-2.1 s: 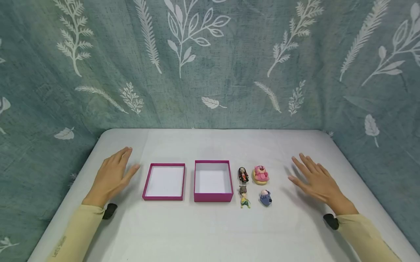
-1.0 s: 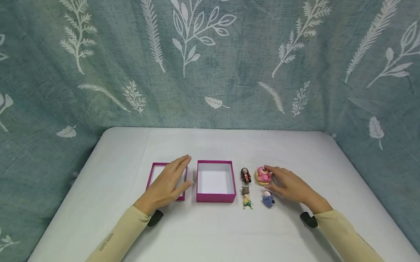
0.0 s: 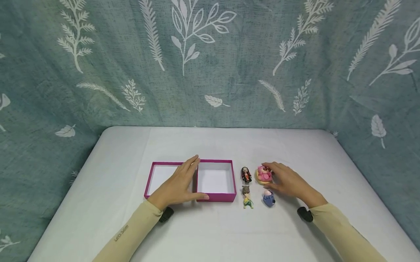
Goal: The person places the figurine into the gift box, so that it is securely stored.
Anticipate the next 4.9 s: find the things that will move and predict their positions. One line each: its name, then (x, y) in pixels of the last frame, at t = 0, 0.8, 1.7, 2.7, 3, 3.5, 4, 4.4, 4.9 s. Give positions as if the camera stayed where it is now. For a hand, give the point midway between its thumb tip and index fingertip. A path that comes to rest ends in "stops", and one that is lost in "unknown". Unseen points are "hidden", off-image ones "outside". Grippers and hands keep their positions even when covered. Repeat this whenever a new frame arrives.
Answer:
pink bear figurine on yellow base: (264, 175) (264, 174) (262, 169) (234, 166) (223, 171) (219, 175) stops
right hand: (266, 174) (267, 174) (265, 169) (238, 166) (228, 171) (225, 174) stops

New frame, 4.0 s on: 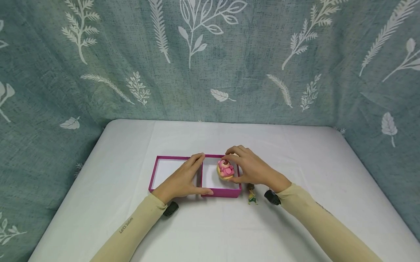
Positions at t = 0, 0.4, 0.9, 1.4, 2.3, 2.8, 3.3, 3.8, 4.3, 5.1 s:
right hand: (230, 169) (229, 170) (227, 171) (228, 172) (228, 172) (243, 165) (276, 172) (284, 187) (278, 190) (275, 192)

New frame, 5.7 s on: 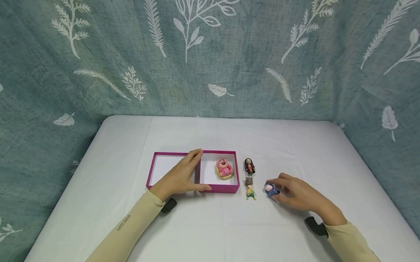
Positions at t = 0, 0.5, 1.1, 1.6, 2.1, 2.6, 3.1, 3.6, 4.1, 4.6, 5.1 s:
blue donkey figurine: (271, 190) (272, 191) (276, 184) (271, 176) (239, 171) (224, 174) (222, 176) (224, 178) stops
right hand: (272, 188) (272, 189) (276, 184) (271, 176) (240, 170) (226, 174) (225, 175) (227, 178) stops

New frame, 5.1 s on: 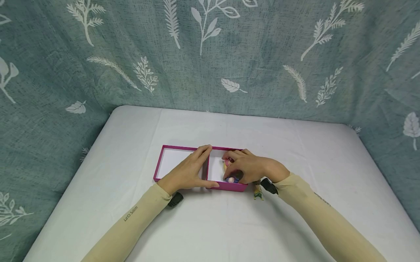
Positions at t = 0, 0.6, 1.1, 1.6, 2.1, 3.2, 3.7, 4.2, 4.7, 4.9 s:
black-haired girl figurine: (259, 167) (259, 167) (259, 167) (259, 167) (259, 167) (258, 165) (258, 163) (257, 162) (258, 159) (259, 158)
right hand: (235, 179) (236, 176) (253, 162) (268, 164) (266, 169) (260, 162) (259, 161) stops

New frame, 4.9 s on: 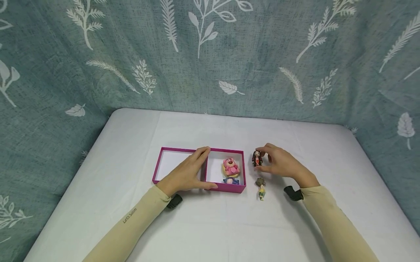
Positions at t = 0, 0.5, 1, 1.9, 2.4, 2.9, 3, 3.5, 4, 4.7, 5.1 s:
black-haired girl figurine: (257, 159) (255, 159) (245, 155) (225, 160) (220, 162) (215, 163) (214, 164) (212, 166) stops
right hand: (259, 159) (257, 159) (248, 157) (228, 161) (223, 163) (218, 163) (217, 164) (216, 166) stops

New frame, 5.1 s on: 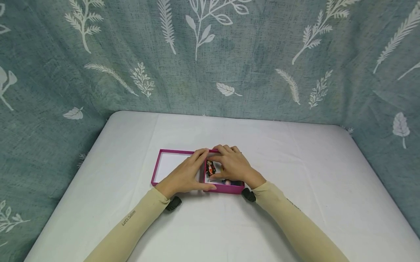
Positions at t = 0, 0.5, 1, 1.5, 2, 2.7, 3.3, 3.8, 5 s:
right hand: (213, 168) (214, 168) (213, 169) (216, 166) (238, 163) (263, 176) (259, 182) (261, 182) (266, 183)

